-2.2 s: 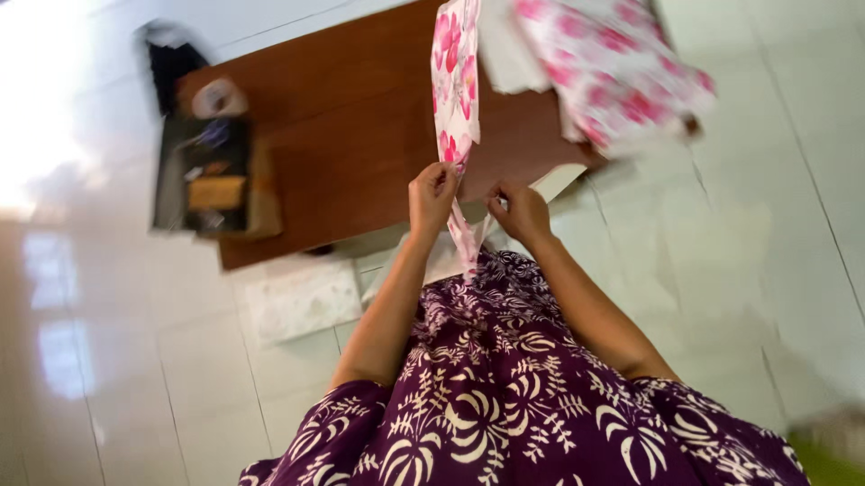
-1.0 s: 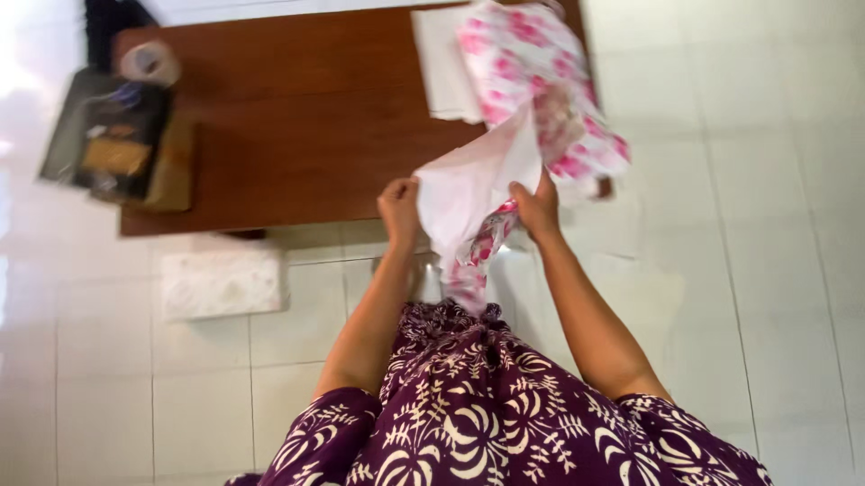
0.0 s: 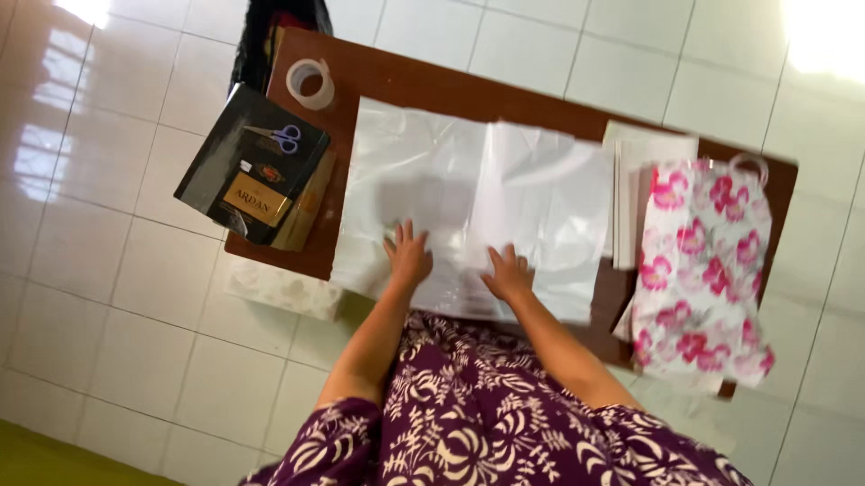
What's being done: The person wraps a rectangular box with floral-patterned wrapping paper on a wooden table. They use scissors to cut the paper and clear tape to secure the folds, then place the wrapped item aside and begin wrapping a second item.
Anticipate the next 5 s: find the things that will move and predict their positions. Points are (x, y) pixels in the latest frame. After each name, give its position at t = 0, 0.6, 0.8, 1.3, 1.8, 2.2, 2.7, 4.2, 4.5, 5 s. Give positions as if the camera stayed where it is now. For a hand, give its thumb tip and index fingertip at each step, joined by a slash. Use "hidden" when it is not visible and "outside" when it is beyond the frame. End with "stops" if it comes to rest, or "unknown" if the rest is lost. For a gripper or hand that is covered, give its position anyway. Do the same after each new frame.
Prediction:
pink floral wrapping paper sheet: (473, 209) (480, 238) (476, 243) (476, 243) (476, 243) (476, 243) (476, 243) (454, 245) (447, 248) (442, 248)
black box with gold label: (254, 165) (254, 165) (254, 165) (298, 204) (272, 186) (256, 198) (272, 230) (480, 281) (495, 259) (493, 252)
blue-handled scissors: (277, 135) (277, 135) (277, 135) (277, 135) (277, 135) (327, 166) (355, 149) stops
left hand: (428, 257)/(427, 235) (414, 256)/(402, 227) (379, 262)/(366, 238) (321, 250)/(309, 224) (313, 221)/(311, 197) (344, 191)/(344, 165) (320, 170)/(313, 158) (354, 292)/(360, 280) (352, 281)/(370, 254) (368, 298)/(384, 255)
right hand: (483, 280)/(490, 251) (429, 256)/(423, 221) (406, 256)/(398, 221) (348, 224)/(346, 194) (343, 206)/(340, 184) (356, 177)/(356, 168) (393, 190)/(401, 182) (501, 313)/(519, 305) (514, 292)/(528, 284) (518, 282)/(523, 270)

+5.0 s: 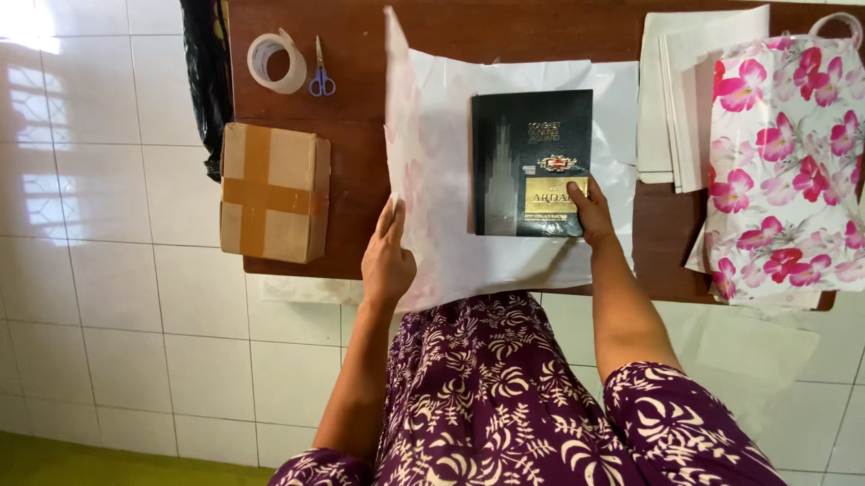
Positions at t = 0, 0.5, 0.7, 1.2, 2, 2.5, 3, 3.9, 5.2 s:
pink floral wrapping paper sheet: (466, 175) (488, 174) (481, 176) (498, 172) (521, 171) (513, 180) (516, 181) (525, 215) (501, 232)
left hand: (396, 251)/(401, 198) (423, 254)/(434, 199) (413, 255)/(417, 199) (445, 254)/(457, 192) (520, 215)/(533, 202) (508, 236)/(485, 184) (509, 283)/(521, 235) (473, 364)/(488, 348) (434, 189)/(418, 171)
right hand: (571, 185)/(575, 168) (571, 181)/(576, 168) (582, 184)/(587, 171) (574, 180)/(579, 166) (579, 191)/(580, 183) (574, 203)/(585, 198) (516, 278)/(532, 255) (513, 212)/(536, 187) (568, 186)/(558, 181)

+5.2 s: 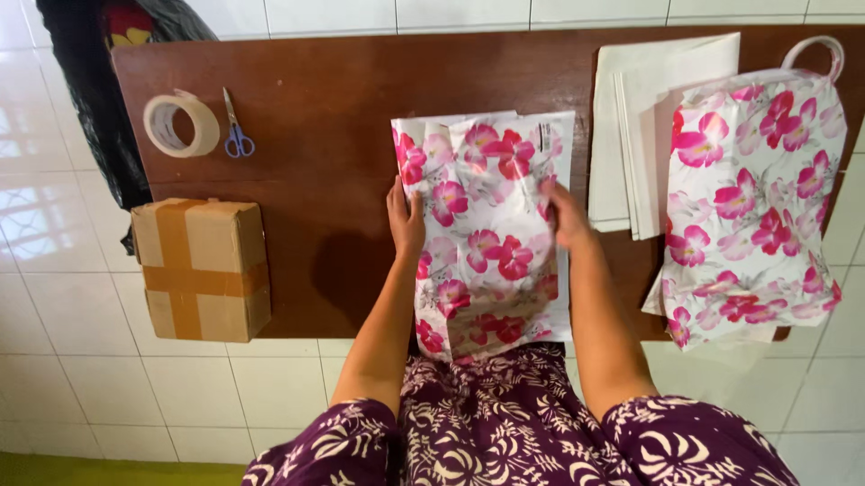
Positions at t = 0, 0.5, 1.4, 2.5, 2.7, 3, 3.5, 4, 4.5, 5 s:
pink floral wrapping paper sheet: (487, 232) (488, 230) (488, 222) (488, 209) (491, 208) (492, 217) (494, 230) (491, 231) (486, 222) (472, 216)
left hand: (417, 193)/(399, 177) (416, 191)/(400, 175) (446, 195)/(425, 163) (507, 201)/(498, 146) (466, 213)/(486, 167) (457, 228)/(491, 196) (485, 230)/(480, 194) (486, 227)/(479, 193) (484, 224)/(478, 190) (478, 229)/(469, 195)
right hand: (550, 181)/(539, 178) (546, 165)/(533, 173) (560, 159)/(540, 163) (525, 211)/(527, 202) (492, 216)/(503, 207) (481, 240)/(495, 222) (488, 291)/(486, 290) (509, 338)/(504, 309) (513, 222)/(531, 194) (438, 75)/(438, 88)

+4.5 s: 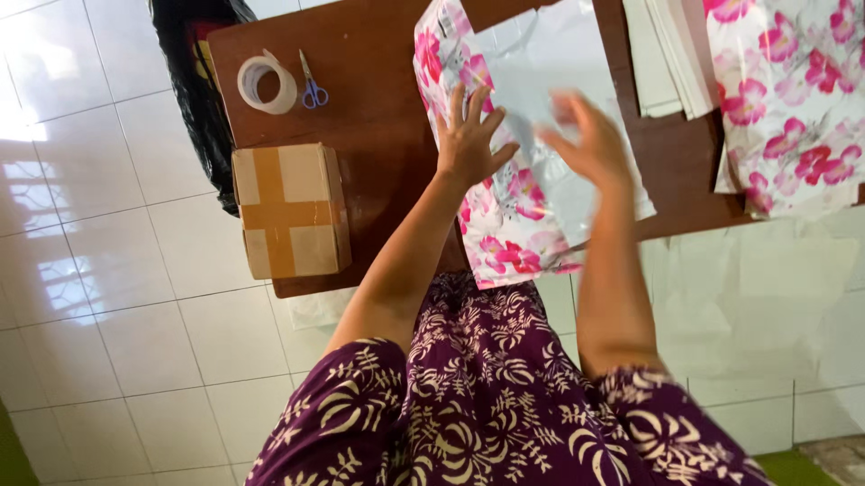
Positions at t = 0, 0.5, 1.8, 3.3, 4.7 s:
pink floral wrapping paper sheet: (514, 146) (498, 145) (503, 143) (492, 164) (499, 156)
left hand: (512, 149)/(500, 111) (505, 153)/(490, 117) (516, 120)/(526, 103) (422, 210)/(434, 198) (458, 246)/(452, 216)
right hand: (543, 137)/(560, 104) outside/(443, 14) (504, 182)/(542, 128) (532, 182)/(531, 170) (537, 149)/(541, 158)

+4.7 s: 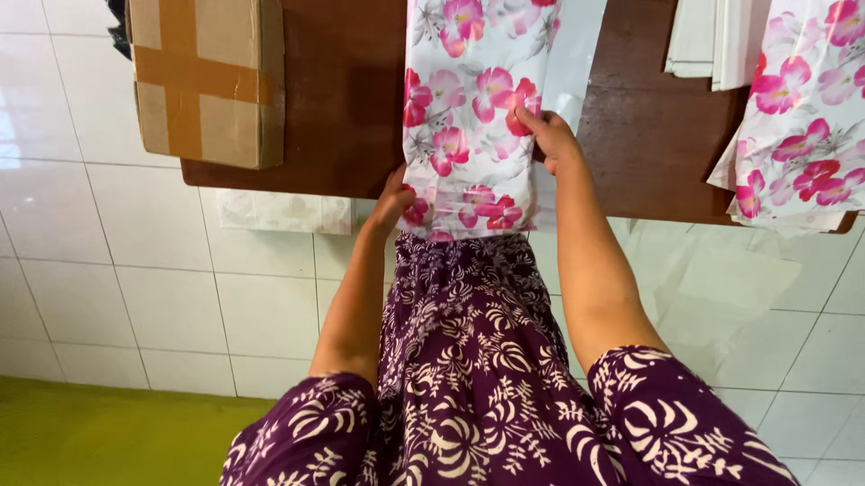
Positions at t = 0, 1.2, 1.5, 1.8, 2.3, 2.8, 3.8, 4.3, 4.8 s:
pink floral wrapping paper sheet: (480, 108) (451, 107) (422, 103) (407, 114) (447, 115) (443, 111) (449, 103) (448, 100) (440, 99)
black box with gold label: hidden hidden hidden hidden hidden hidden hidden (519, 25) (519, 66)
left hand: (414, 197)/(414, 161) (457, 183)/(452, 121) (405, 105)/(378, 72) (358, 122)/(324, 94) (374, 139)/(376, 132) (376, 137)/(373, 127) (375, 135)/(371, 125) (373, 134)/(385, 130) (408, 143)/(379, 95)
right hand: (521, 113)/(522, 121) (500, 143)/(492, 155) (503, 121)/(503, 124) (492, 121)/(485, 114) (503, 117)/(495, 117) (526, 103)/(502, 104) (493, 113)/(490, 92) (502, 134)/(500, 104) (505, 126)/(507, 100)

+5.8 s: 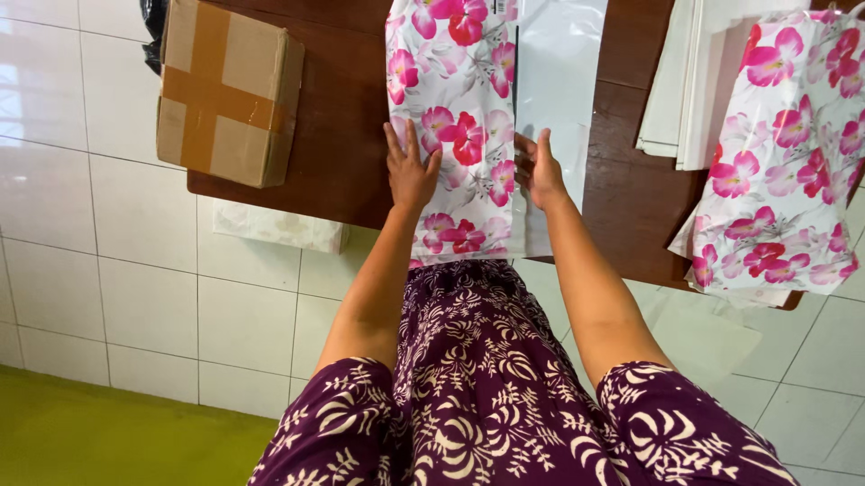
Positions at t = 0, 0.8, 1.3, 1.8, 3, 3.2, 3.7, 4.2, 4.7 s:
pink floral wrapping paper sheet: (473, 128) (462, 126) (467, 132) (465, 134) (474, 138) (470, 138) (484, 129) (475, 147) (466, 146)
black box with gold label: (515, 101) (516, 116) (512, 105) (511, 105) (514, 99) (508, 92) (450, 87) (460, 106) (477, 97)
left hand: (439, 154)/(407, 120) (404, 155)/(386, 137) (406, 156)/(394, 135) (405, 154)/(394, 138) (388, 138)/(395, 143) (373, 141)/(389, 141) (430, 140)/(394, 112) (362, 194)/(351, 154) (351, 190)/(342, 159)
right hand: (543, 131)/(507, 137) (524, 163)/(522, 156) (507, 152)/(505, 144) (496, 142)/(506, 134) (513, 159)/(518, 121) (516, 157)/(519, 117) (468, 168)/(482, 116) (509, 137)/(527, 95) (542, 135)/(538, 109)

